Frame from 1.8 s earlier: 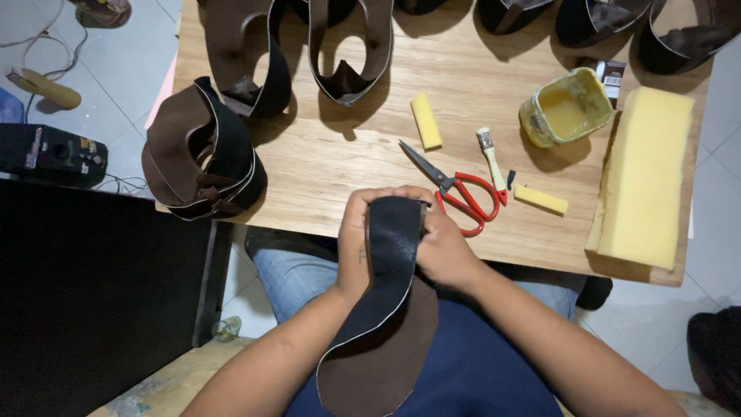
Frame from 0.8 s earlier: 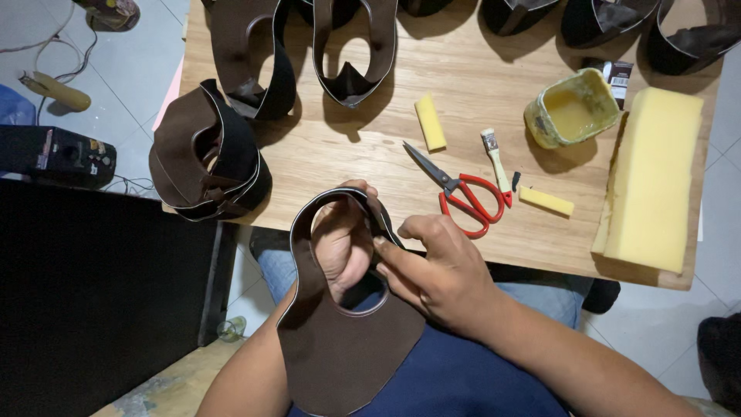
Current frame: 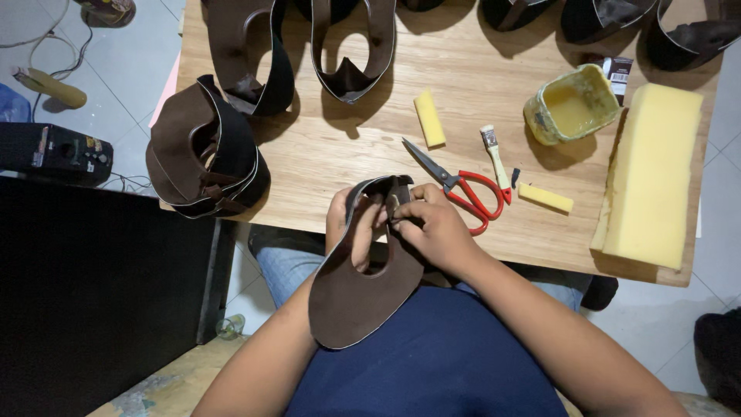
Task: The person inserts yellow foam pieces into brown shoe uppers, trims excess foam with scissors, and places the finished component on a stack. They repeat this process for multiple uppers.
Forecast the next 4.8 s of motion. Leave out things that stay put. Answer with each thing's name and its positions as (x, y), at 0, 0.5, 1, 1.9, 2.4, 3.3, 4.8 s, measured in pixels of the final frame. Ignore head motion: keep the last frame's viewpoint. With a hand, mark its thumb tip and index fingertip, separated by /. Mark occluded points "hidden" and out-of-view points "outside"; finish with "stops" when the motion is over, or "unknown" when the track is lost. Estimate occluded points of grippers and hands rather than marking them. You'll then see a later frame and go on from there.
black shoe upper with brown lining: (362, 284) (363, 285) (370, 277) (390, 313) (407, 317) (400, 316) (399, 311)
left hand: (375, 196)/(369, 191) (386, 223)/(388, 209) (395, 220)/(401, 217) (392, 225)/(396, 219) (402, 231)/(397, 225) (399, 232)/(396, 223) (401, 223)/(403, 215)
right hand: (397, 228)/(395, 215) (401, 211)/(393, 207) (393, 208)/(398, 171) (414, 223)/(425, 205) (414, 228)/(423, 221) (424, 226)/(426, 227) (415, 247)/(430, 236)

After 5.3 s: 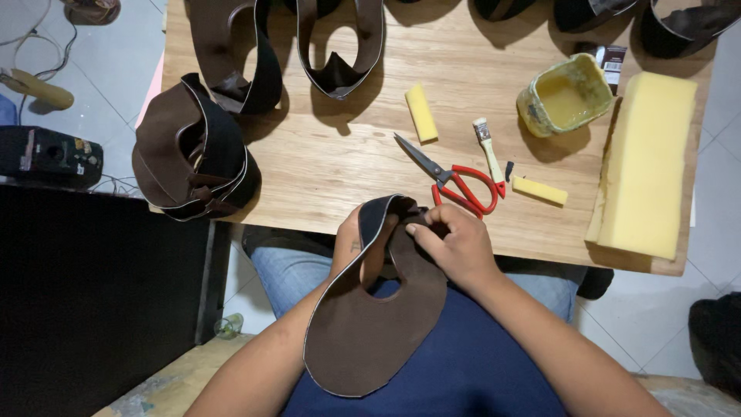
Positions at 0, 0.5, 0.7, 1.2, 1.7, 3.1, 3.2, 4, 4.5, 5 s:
black shoe upper with brown lining: (376, 306) (371, 304) (373, 306) (386, 307) (378, 282) (396, 318) (395, 321) (450, 319) (414, 320) (413, 316)
left hand: (394, 217)/(398, 209) (402, 233)/(401, 210) (401, 233)/(395, 211) (402, 231)/(403, 204) (403, 234)/(407, 215) (394, 232)/(391, 221) (398, 231)/(394, 223) (413, 249)/(428, 234) (401, 235)/(412, 226) (399, 233)/(408, 234)
right hand: (413, 230)/(429, 228) (425, 215)/(430, 217) (420, 234)/(427, 221) (412, 239)/(418, 237) (417, 229)/(430, 209) (411, 242)/(411, 236) (416, 247)/(413, 236) (426, 248)/(419, 230) (423, 243)/(444, 243) (410, 246)/(436, 240)

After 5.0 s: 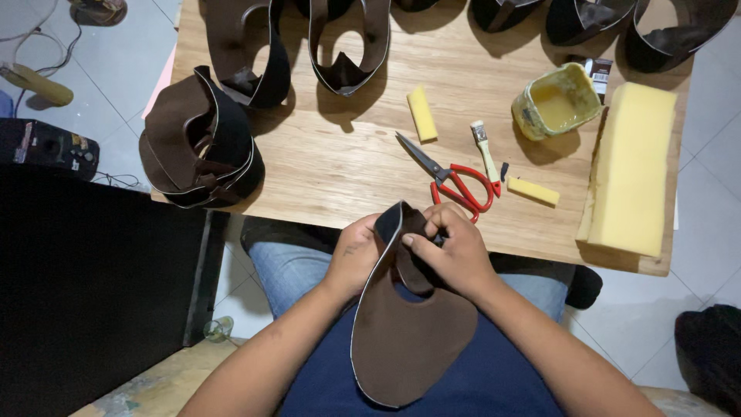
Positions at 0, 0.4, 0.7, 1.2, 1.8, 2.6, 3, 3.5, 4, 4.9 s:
black shoe upper with brown lining: (409, 310) (370, 318) (374, 313) (388, 312) (376, 315) (387, 294) (390, 316) (432, 320) (398, 323) (403, 324)
left hand: (397, 229)/(406, 230) (389, 215)/(394, 210) (388, 218)/(389, 213) (387, 217)/(381, 222) (401, 239)/(401, 218) (397, 234)/(391, 209) (412, 252)/(396, 215) (415, 249)/(394, 221) (410, 249)/(413, 227) (399, 231)/(407, 226)
right hand: (408, 242)/(433, 235) (427, 242)/(434, 223) (427, 244)/(440, 226) (417, 254)/(425, 246) (424, 255)/(429, 244) (426, 243)/(433, 229) (424, 245)/(433, 235) (422, 250)/(431, 242) (423, 256)/(422, 231) (418, 247)/(417, 240)

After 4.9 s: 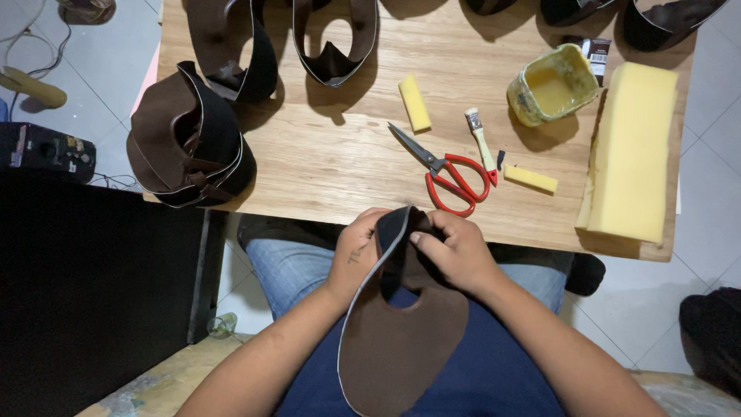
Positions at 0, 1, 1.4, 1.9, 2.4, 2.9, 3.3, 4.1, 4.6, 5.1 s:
black shoe upper with brown lining: (402, 317) (425, 199) (436, 192) (429, 167) (431, 142) (471, 215) (415, 321) (399, 308) (408, 278) (391, 268)
left hand: (395, 225)/(403, 218) (389, 181)/(404, 173) (416, 175)/(419, 157) (385, 163)/(393, 168) (375, 171)/(389, 179) (399, 214)/(405, 188) (406, 228)/(408, 200) (395, 213)/(394, 200) (387, 209)/(390, 216) (384, 206)/(391, 209)
right hand: (416, 240)/(414, 233) (437, 192)/(430, 191) (443, 196)/(439, 171) (442, 168)/(432, 173) (447, 164)/(446, 155) (449, 204)/(445, 175) (420, 217)/(422, 208) (413, 230)/(419, 224) (408, 231)/(417, 226) (408, 218)/(407, 209)

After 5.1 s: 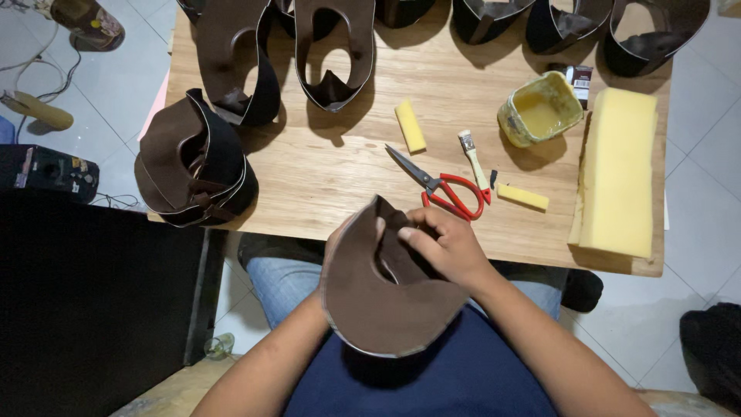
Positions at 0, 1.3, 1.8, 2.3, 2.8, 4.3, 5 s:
black shoe upper with brown lining: (389, 285) (479, 193) (461, 158) (418, 171) (391, 331) (469, 294) (530, 256)
left hand: (382, 224)/(388, 226) (416, 197)/(406, 164) (385, 185)/(373, 161) (373, 193)/(358, 178) (413, 255)/(413, 212) (380, 243)/(385, 226) (415, 253)/(400, 209)
right hand: (406, 235)/(405, 227) (448, 183)/(451, 187) (451, 191)/(435, 183) (435, 196)/(435, 192) (429, 231)/(421, 223) (403, 247)/(400, 224) (401, 251)/(394, 239)

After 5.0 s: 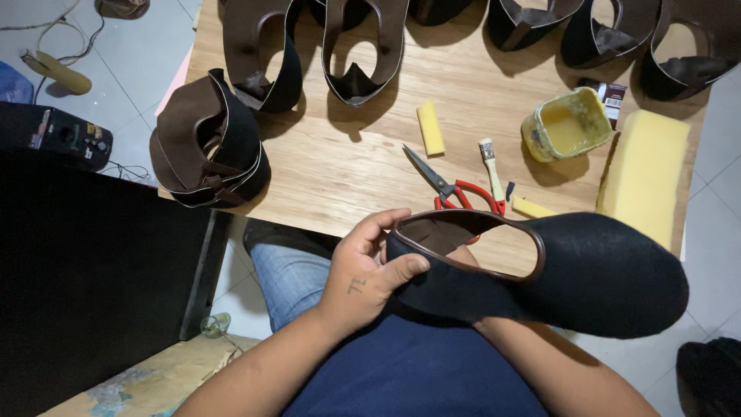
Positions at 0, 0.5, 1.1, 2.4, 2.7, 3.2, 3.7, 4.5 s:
black shoe upper with brown lining: (538, 276) (532, 266) (417, 263) (321, 289) (321, 288) (326, 290) (326, 279) (368, 298)
left hand: (422, 261)/(411, 213) (418, 265)/(406, 215) (381, 240)/(385, 230) (394, 249)/(397, 249) (397, 249)/(399, 251) (399, 251)/(397, 252) (393, 255)/(399, 235) (404, 262)/(409, 241)
right hand: (406, 255)/(400, 242) (406, 256)/(400, 240) (404, 261)/(399, 233) (407, 250)/(406, 231) (411, 250)/(411, 237) (415, 243)/(412, 232) (425, 224)/(411, 227) (426, 225)/(419, 222)

